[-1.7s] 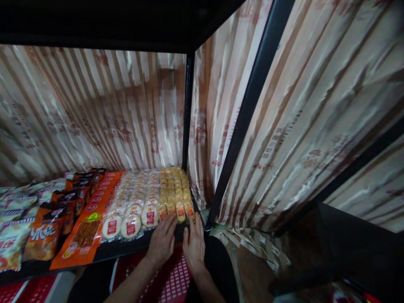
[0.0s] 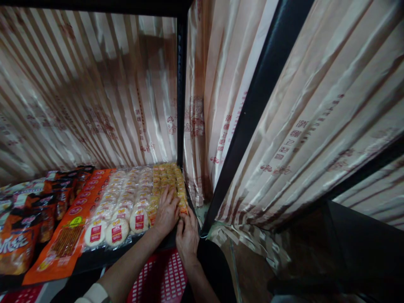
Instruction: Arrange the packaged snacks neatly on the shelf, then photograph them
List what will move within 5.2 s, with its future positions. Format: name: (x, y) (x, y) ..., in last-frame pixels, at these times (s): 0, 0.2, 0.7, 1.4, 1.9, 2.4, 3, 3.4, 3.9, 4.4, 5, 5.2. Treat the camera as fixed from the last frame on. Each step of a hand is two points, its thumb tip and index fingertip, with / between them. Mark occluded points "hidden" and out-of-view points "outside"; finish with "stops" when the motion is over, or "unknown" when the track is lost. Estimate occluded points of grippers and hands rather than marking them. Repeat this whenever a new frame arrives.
small yellow snack packet: (184, 211) (183, 212) (180, 213) (175, 214) stops
left hand: (175, 207)/(180, 203) (175, 207)/(181, 201) (174, 202)/(180, 194) (172, 196)/(178, 191) (171, 189)/(176, 188) (174, 192)/(175, 186) (173, 191)/(175, 184) (178, 186)/(177, 181) (181, 183)/(180, 177) (182, 185)/(181, 180) (174, 202)/(177, 192) (169, 246)/(177, 229)
right hand: (182, 222)/(179, 215) (182, 218)/(184, 207) (182, 203)/(186, 193) (182, 199)/(185, 191) (181, 199)/(183, 190) (179, 193)/(184, 186) (180, 191)/(184, 185) (180, 190)/(183, 185) (183, 190)/(184, 184) (182, 190)/(183, 186) (182, 194)/(184, 185) (182, 202)/(183, 191)

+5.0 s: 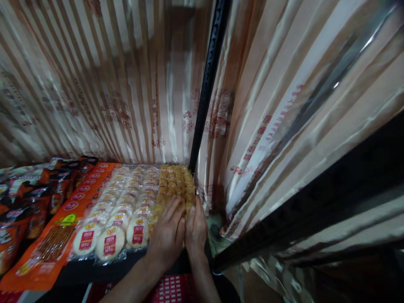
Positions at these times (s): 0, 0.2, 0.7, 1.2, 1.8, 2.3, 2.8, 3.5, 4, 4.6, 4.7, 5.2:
left hand: (183, 220)/(187, 206) (171, 276)/(183, 255) (155, 273)/(163, 248) (150, 257)/(156, 234) (128, 272)/(140, 246) (111, 283)/(123, 254) (86, 292)/(102, 258) (87, 237)/(100, 213) (106, 199)/(113, 188) (114, 194)/(119, 182) (114, 195)/(120, 183) (117, 194)/(121, 180)
right hand: (193, 209)/(196, 196) (192, 220)/(195, 204) (174, 263)/(181, 238) (173, 263)/(181, 238) (174, 264)/(182, 240) (151, 301)/(155, 270) outside/(144, 282) outside/(137, 279) (105, 205)/(120, 192) (104, 188)/(116, 181) (104, 188)/(116, 181) (104, 179)/(116, 173)

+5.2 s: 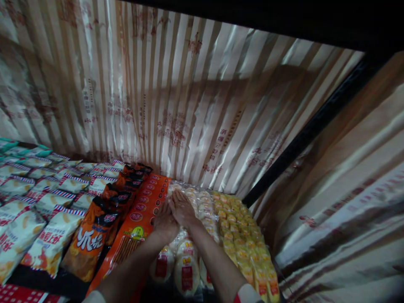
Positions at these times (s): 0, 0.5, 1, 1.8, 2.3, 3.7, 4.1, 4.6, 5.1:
left hand: (179, 219)/(180, 202) (179, 217)/(180, 202) (181, 214)/(179, 198) (181, 213)/(178, 198) (180, 213)/(178, 198) (189, 226)/(188, 213) (185, 263)/(189, 239) outside/(189, 292) outside/(193, 294)
right hand: (170, 199)/(173, 192) (169, 195)/(173, 189) (169, 192)/(172, 187) (170, 190)/(173, 186) (176, 191)/(180, 185) (194, 219)/(199, 209) (194, 261)/(195, 236) outside/(199, 274) outside

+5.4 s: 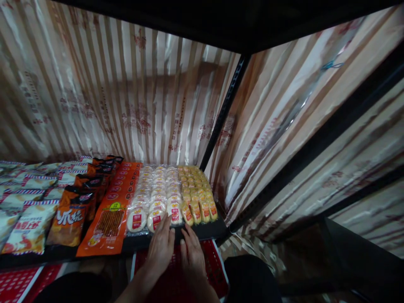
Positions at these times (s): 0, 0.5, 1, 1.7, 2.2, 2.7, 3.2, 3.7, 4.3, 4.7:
left hand: (171, 230)/(172, 217) (180, 217)/(180, 207) (184, 213)/(184, 204) (184, 226)/(187, 217) (188, 226)/(191, 214) (197, 220)/(196, 209) (196, 220)/(197, 210) (195, 227)/(198, 216) (186, 231)/(188, 217) (186, 233)/(189, 218)
right hand: (183, 242)/(181, 230) (185, 242)/(182, 229) (187, 240)/(184, 226) (199, 235)/(195, 224) (194, 233)/(193, 220) (196, 237)/(195, 223) (195, 238)/(194, 223) (200, 238)/(198, 226) stops

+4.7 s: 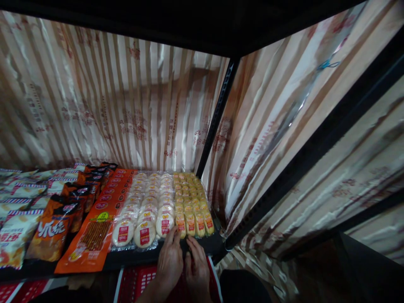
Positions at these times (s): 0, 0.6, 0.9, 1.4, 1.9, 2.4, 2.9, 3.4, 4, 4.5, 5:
white shrimp chip bag with striped edge: hidden hidden hidden hidden hidden (45, 199) (45, 199) (45, 199) (45, 199) (45, 195) (58, 195)
left hand: (176, 249)/(180, 231) (175, 249)/(184, 234) (175, 255)/(185, 244) (166, 269)/(177, 257) (132, 273)/(145, 261) (94, 282)/(113, 262) (13, 257)/(29, 232) outside outside outside outside
right hand: (189, 254)/(187, 241) (189, 254)/(186, 241) (189, 254)/(186, 242) (181, 261)/(181, 247) (143, 277)/(144, 256) (112, 278)/(117, 256) (32, 262)/(44, 242) outside outside (6, 201)/(11, 193) (24, 194)/(22, 195)

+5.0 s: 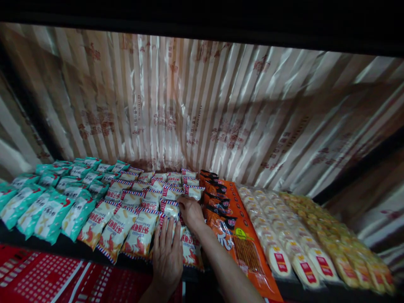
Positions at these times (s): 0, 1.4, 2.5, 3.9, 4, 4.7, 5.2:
right hand: (181, 204)/(175, 204) (182, 199)/(178, 191) (187, 249)/(189, 230) (186, 246)/(188, 227) (187, 246)/(188, 227) (187, 246)/(187, 226) (190, 248)/(194, 231)

